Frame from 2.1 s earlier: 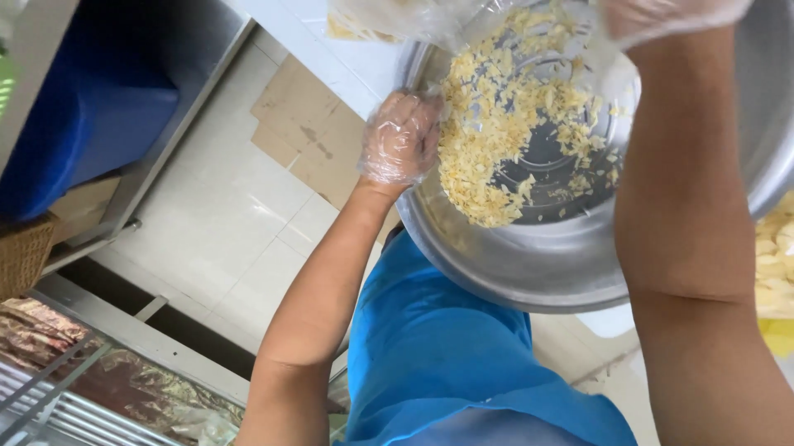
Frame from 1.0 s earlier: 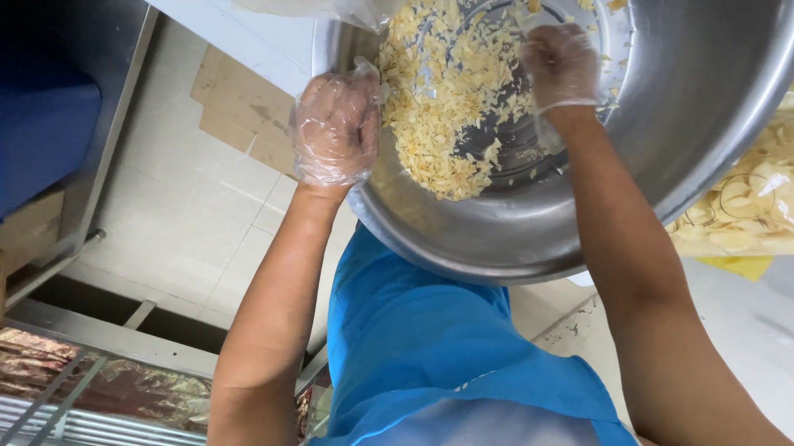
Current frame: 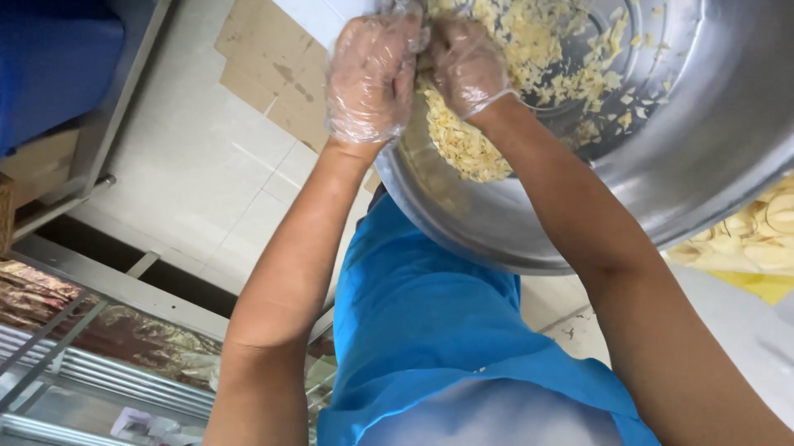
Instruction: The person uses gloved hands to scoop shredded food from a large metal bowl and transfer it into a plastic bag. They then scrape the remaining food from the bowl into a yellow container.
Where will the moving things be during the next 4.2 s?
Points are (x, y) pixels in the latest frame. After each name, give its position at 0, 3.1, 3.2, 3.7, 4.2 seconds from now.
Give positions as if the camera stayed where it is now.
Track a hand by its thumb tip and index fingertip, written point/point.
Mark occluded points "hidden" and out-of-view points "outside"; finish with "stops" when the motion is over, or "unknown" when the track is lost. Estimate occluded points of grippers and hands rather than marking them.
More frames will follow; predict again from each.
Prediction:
large metal bowl: (589, 105) (607, 110) (598, 116) (608, 129) (596, 131)
right hand: (413, 46)/(412, 51) outside (593, 15)/(576, 25) (510, 101)/(501, 122) (548, 133)/(537, 128)

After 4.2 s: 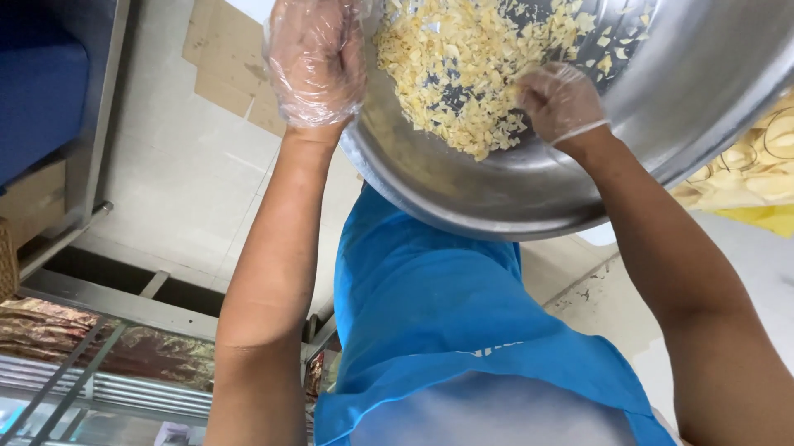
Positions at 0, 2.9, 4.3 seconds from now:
large metal bowl: (558, 81) (549, 59) (550, 39)
right hand: (523, 93)/(511, 89) (490, 19)/(479, 15) unknown

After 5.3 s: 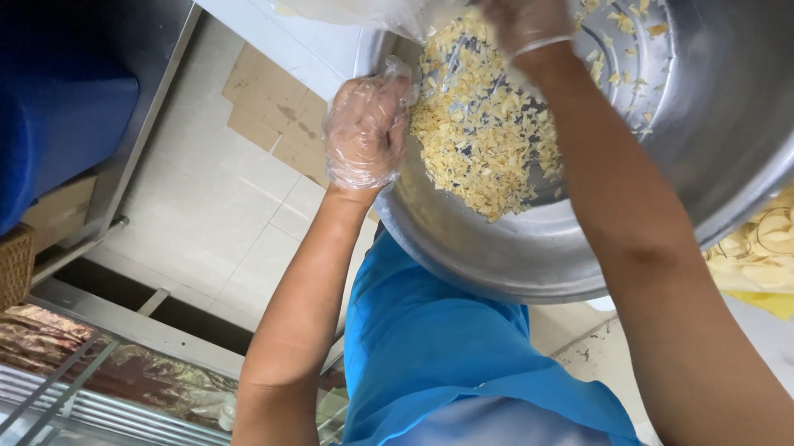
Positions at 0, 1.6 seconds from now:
large metal bowl: (577, 130) (571, 150)
right hand: (482, 3)/(480, 8) (502, 54)/(498, 41)

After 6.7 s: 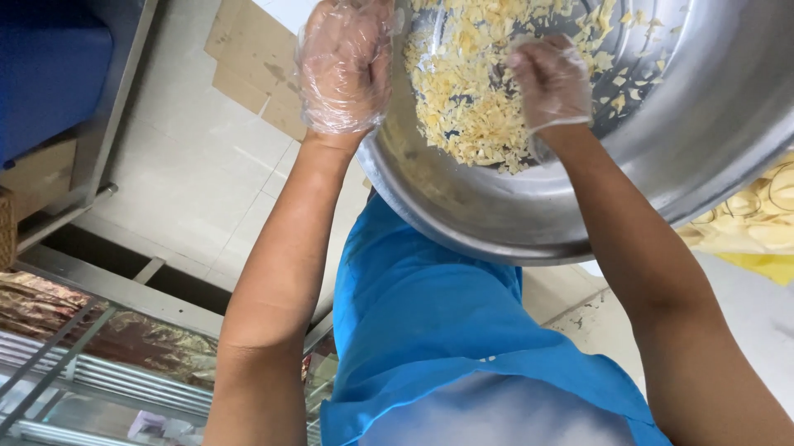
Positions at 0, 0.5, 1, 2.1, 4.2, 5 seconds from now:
left hand: (361, 32)/(379, 21) (363, 44)/(389, 7) (365, 48)/(393, 15) (373, 27)/(394, 7) (365, 41)/(392, 5) (370, 33)/(374, 44)

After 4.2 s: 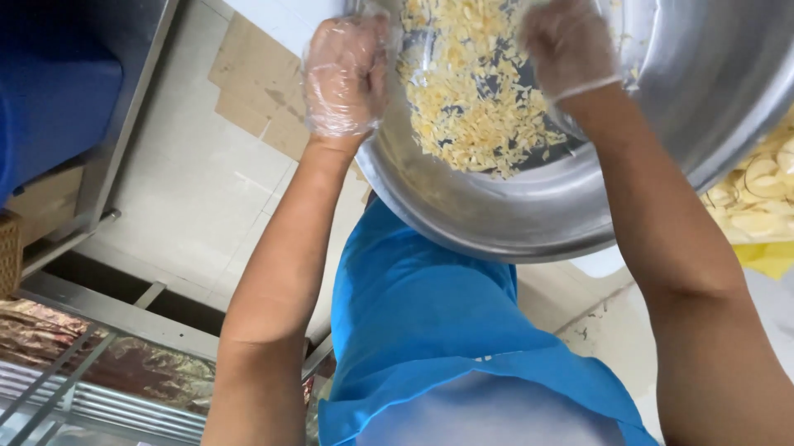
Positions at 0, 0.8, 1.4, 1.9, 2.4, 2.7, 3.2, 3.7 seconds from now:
large metal bowl: (558, 99) (565, 105) (560, 106) (547, 101) (554, 82) (568, 68) (561, 59) (558, 58)
left hand: (360, 54)/(384, 21) (365, 47)/(369, 56) (362, 46)/(367, 56) (359, 43)/(380, 15) (359, 48)/(379, 14) (354, 43)/(378, 35) (359, 37)/(380, 15) (354, 40)/(377, 16)
right hand: (524, 57)/(513, 74) (510, 106)/(511, 105) (473, 106)/(473, 114) unknown

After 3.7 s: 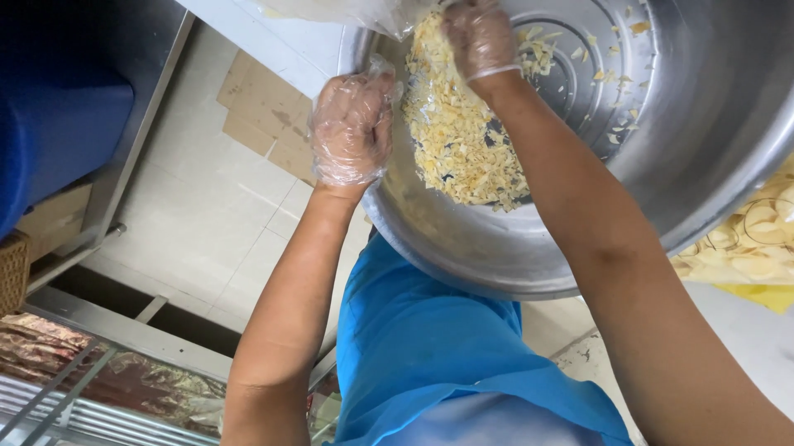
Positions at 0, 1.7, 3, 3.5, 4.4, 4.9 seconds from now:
large metal bowl: (564, 124) (551, 138) (555, 142) (553, 143) (562, 146) (567, 156)
right hand: (449, 19)/(439, 27) (433, 44)/(442, 6) (556, 69)/(557, 57) unknown

